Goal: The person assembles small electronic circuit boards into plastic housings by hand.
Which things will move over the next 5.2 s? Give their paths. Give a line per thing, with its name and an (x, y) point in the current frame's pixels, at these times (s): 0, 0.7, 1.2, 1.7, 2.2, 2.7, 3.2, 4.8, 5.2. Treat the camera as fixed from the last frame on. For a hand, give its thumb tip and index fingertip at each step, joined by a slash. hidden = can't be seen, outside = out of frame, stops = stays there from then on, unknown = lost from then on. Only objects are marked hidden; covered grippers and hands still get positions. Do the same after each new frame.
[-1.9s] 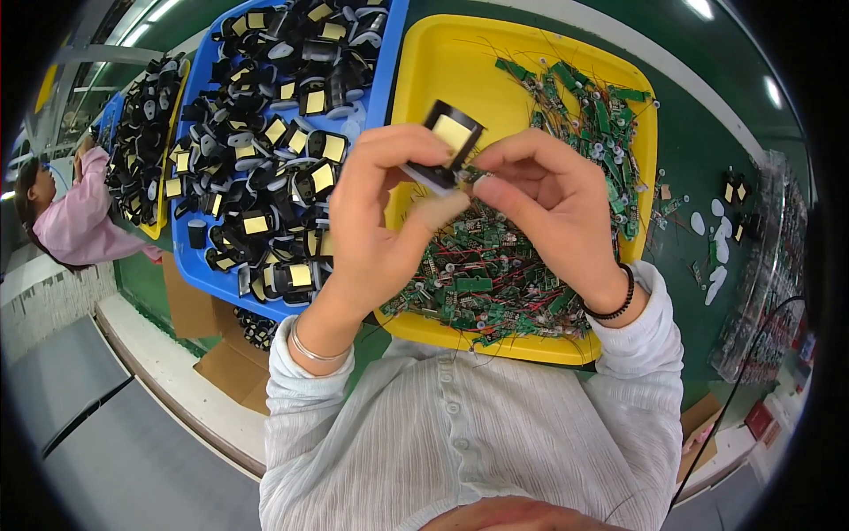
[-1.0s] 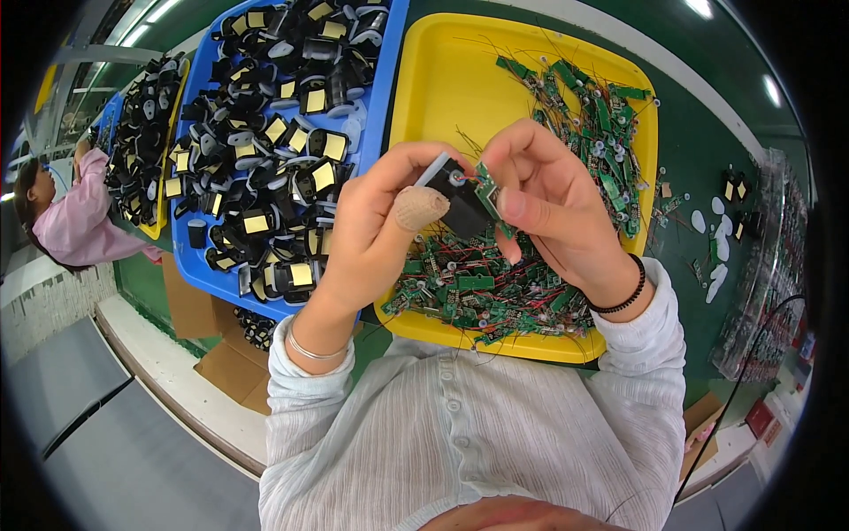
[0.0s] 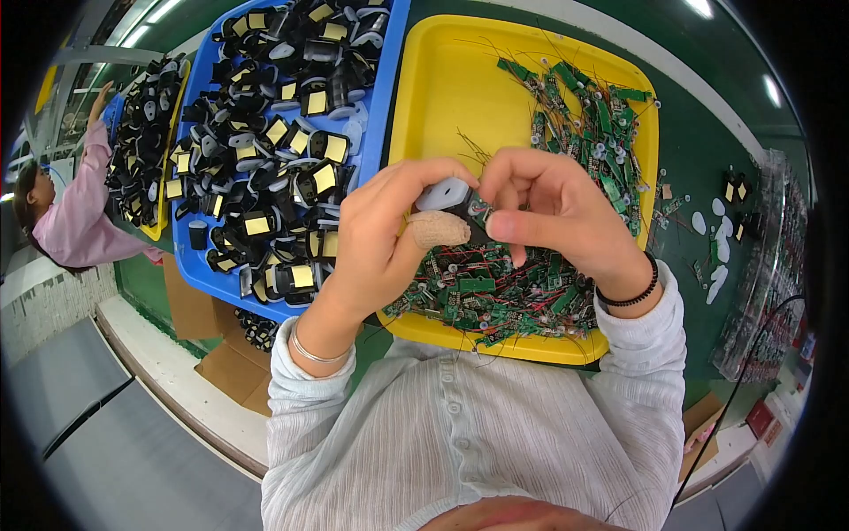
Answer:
black plastic housing with grey cap: (451, 203) (460, 178) (452, 192) (456, 181) outside hidden hidden hidden hidden
green circuit board with wires: (480, 212) (468, 206) (464, 212) (485, 204) outside hidden hidden hidden hidden
black plastic housing with grey cap: hidden hidden hidden hidden hidden (354, 131) (423, 149) (450, 162) (456, 159)
green circuit board with wires: hidden hidden hidden hidden hidden hidden (527, 161) (472, 214) (469, 195)
left hand: (464, 217)/(458, 174) (459, 215)/(481, 132) (437, 217)/(469, 139) (466, 208)/(475, 151) (329, 119)/(309, 117) (385, 141)/(330, 111) (445, 196)/(427, 142) (436, 200)/(432, 174) (441, 200)/(443, 166)
right hand: (489, 231)/(492, 209) (482, 222)/(498, 207) (472, 230)/(494, 219) (495, 225)/(503, 207) outside (463, 186)/(456, 162) (493, 175)/(501, 142) (472, 221)/(473, 184) (476, 205)/(477, 179)

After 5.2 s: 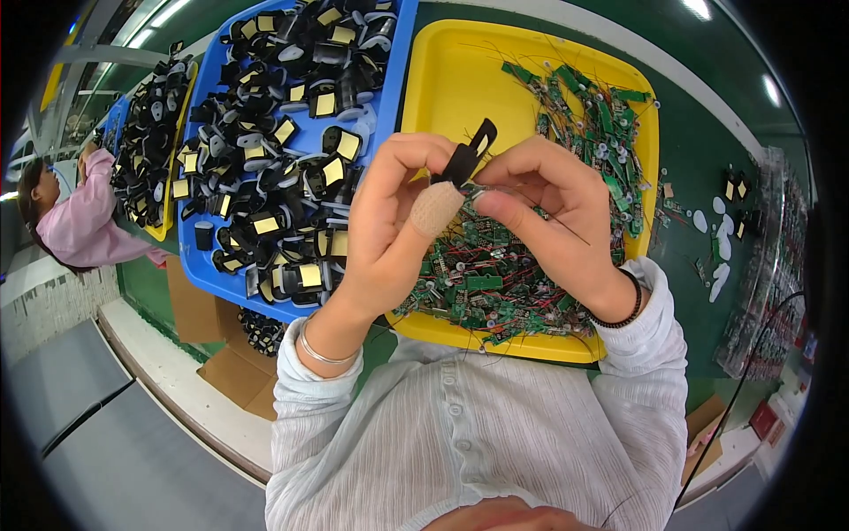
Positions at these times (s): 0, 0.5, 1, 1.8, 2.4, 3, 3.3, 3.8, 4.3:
black plastic housing with grey cap: (466, 157) (444, 155) (453, 194) (451, 198) (464, 174) (447, 177) (435, 170) outside outside
green circuit board with wires: (478, 192) (477, 199) (489, 193) (476, 210) (468, 198) (471, 193) (487, 181) outside hidden
left hand: (452, 197)/(453, 164) (453, 202)/(423, 144) (433, 183)/(454, 157) (457, 202)/(454, 167) (455, 201)/(470, 126) (466, 200)/(462, 129) (473, 191)/(451, 124) (360, 132)/(332, 133) (381, 152)/(351, 129)
right hand: (485, 202)/(486, 177) (486, 207)/(484, 187) (503, 192)/(490, 172) (484, 213)/(481, 214) (480, 208)/(497, 198) (485, 207)/(491, 193) (500, 185)/(498, 167) outside (521, 169)/(520, 148)

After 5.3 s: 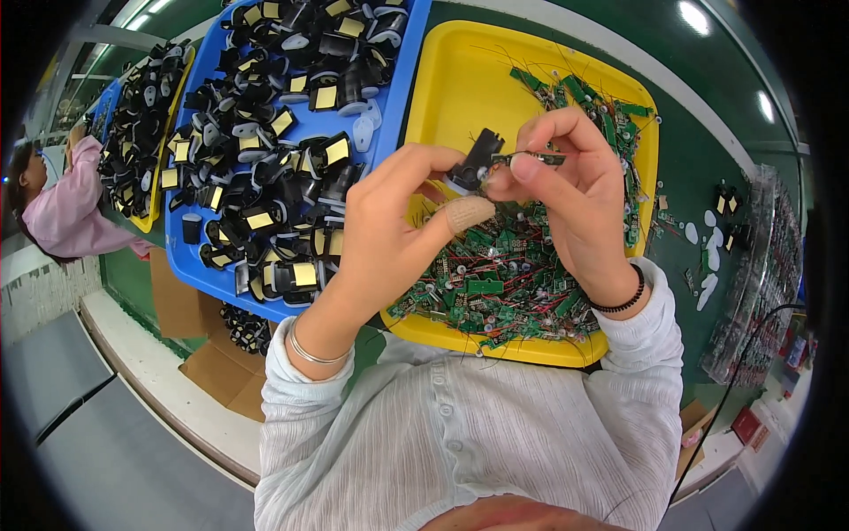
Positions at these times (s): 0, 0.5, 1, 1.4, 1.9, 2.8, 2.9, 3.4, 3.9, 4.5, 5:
black plastic housing with grey cap: (475, 161) (472, 152) (465, 144) (468, 145) (476, 153) (461, 146) (458, 145) (472, 189) (481, 200) (482, 200) (470, 198)
green circuit board with wires: (533, 159) (494, 166) (499, 175) (502, 191) (500, 205) (489, 181) (491, 180) (510, 192) (516, 199) (508, 201) (499, 204)
left hand: (485, 209)/(460, 167) (482, 197)/(460, 156) (481, 200)/(458, 160) (478, 194)/(458, 159) (467, 190)/(462, 164) (471, 191)/(455, 151) (462, 184)/(451, 146) (454, 187)/(467, 152) (460, 194)/(482, 161) (462, 200)/(478, 166) (462, 207)/(471, 164)
right hand: (525, 159)/(531, 140) (496, 170)/(506, 147) (499, 183)/(515, 171) (499, 193)/(512, 182) (487, 207)/(501, 193) (496, 187)/(493, 174) (501, 188)/(496, 173) (520, 180)/(509, 172) (526, 181)/(511, 181) (513, 188)/(509, 181) (504, 187)/(498, 199)

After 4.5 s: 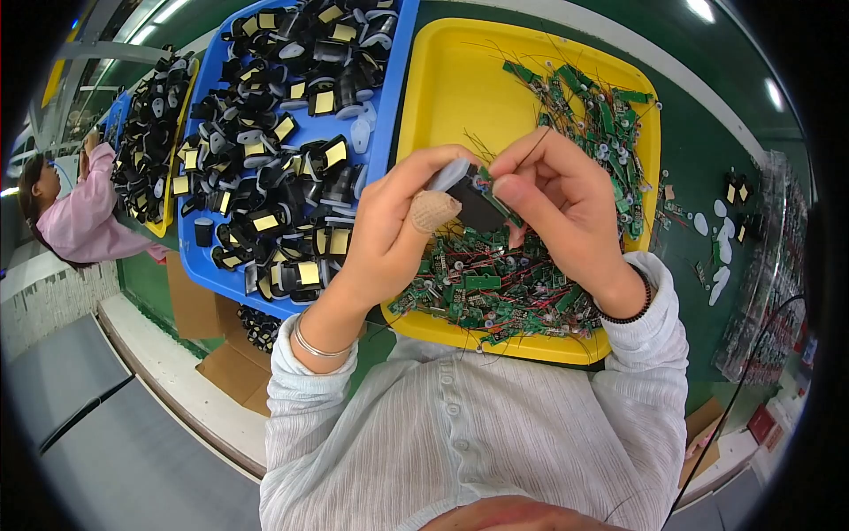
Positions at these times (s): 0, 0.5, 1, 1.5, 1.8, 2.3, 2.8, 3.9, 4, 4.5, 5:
black plastic housing with grey cap: (471, 195) (459, 194) (467, 173) (460, 178) (460, 172) (508, 45) outside hidden hidden hidden hidden
green circuit board with wires: (495, 195) (488, 198) (471, 196) (469, 195) (471, 187) (529, 55) outside hidden hidden hidden hidden
black plastic housing with grey cap: hidden hidden hidden hidden hidden hidden hidden (341, 117) (368, 120) (464, 148) (473, 151)
green circuit board with wires: hidden hidden hidden hidden hidden hidden hidden (511, 201) (523, 187) (499, 189) (490, 195)
left hand: (450, 196)/(467, 162) (452, 203)/(459, 160) (462, 202)/(488, 125) (466, 211)/(478, 134) (477, 206)/(476, 135) (384, 133)/(342, 94) (350, 121)/(350, 93) (366, 120)/(333, 111) (374, 134)/(370, 118) (452, 179)/(457, 140) (462, 198)/(461, 157)
right hand: (498, 181)/(496, 174) (491, 181)/(488, 193) (477, 204)/(491, 192) (485, 190)/(494, 185) (489, 190)/(498, 179) (544, 59)/(542, 48) outside (527, 223)/(523, 196) (516, 221)/(513, 200) (518, 191)/(482, 194) (501, 205)/(493, 180)

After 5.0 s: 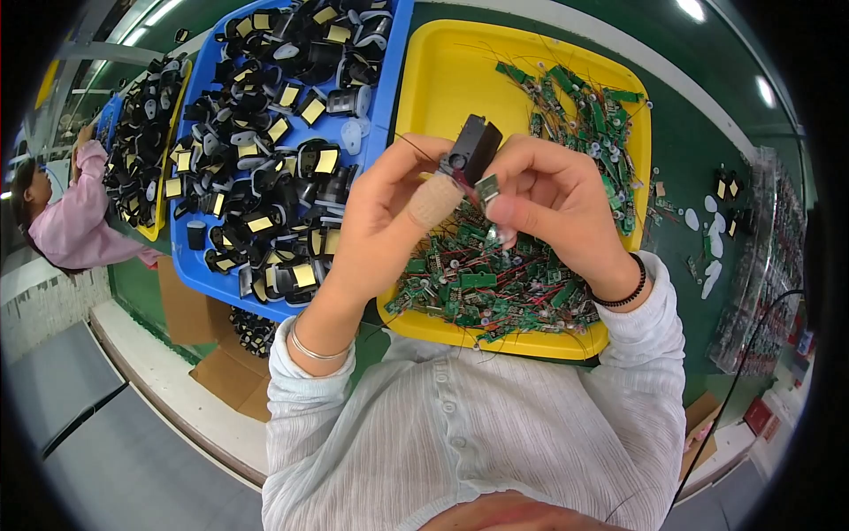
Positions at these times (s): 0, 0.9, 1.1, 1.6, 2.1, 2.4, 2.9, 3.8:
black plastic housing with grey cap: (471, 150) (488, 148) (493, 153) (476, 154) (460, 153) (477, 146) (476, 153) (466, 190)
green circuit board with wires: (488, 192) (520, 203) (522, 209) (509, 208) (490, 213) (495, 172) (472, 187) (494, 182)
left hand: (461, 196)/(459, 155) (490, 213)/(463, 159) (486, 214)/(464, 161) (473, 207)/(455, 171) (447, 190)/(446, 162) (443, 176)/(447, 148) (441, 179)/(445, 152) (439, 188)/(456, 147)
right hand: (499, 202)/(490, 178) (510, 204)/(524, 188) (508, 204)/(524, 197) (505, 210)/(516, 201) (485, 216)/(494, 199) (498, 182)/(495, 155) (486, 195)/(481, 173) (509, 189)/(492, 160)

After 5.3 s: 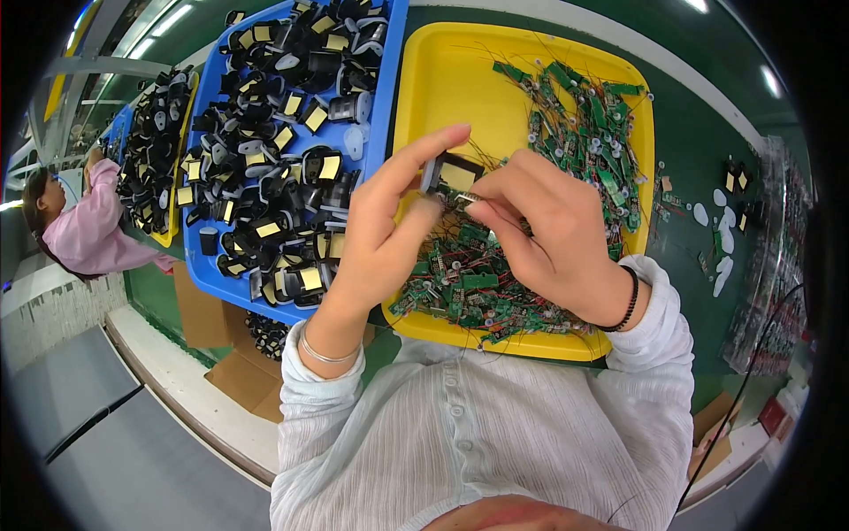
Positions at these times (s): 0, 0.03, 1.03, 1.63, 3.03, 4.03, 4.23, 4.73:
black plastic housing with grey cap: (452, 177) (451, 178) outside outside hidden hidden hidden hidden
green circuit board with wires: (460, 200) (460, 201) outside hidden hidden hidden hidden hidden
black plastic housing with grey cap: hidden hidden hidden (371, 124) (464, 147) (416, 134) (407, 140) (448, 179)
green circuit board with wires: hidden hidden hidden (476, 240) (515, 206) (444, 171) (448, 165) (475, 158)
left hand: (446, 205)/(454, 128) (446, 204)/(454, 129) (347, 114)/(328, 100) (388, 135)/(376, 105) (470, 210)/(452, 155) (395, 172)/(396, 139) (429, 176)/(395, 142) (428, 189)/(448, 143)
right hand: (482, 209)/(493, 200) (484, 208)/(495, 200) outside (497, 228)/(495, 207) (474, 191)/(497, 185) (464, 184)/(446, 160) (471, 172)/(465, 151) (490, 162)/(489, 160)

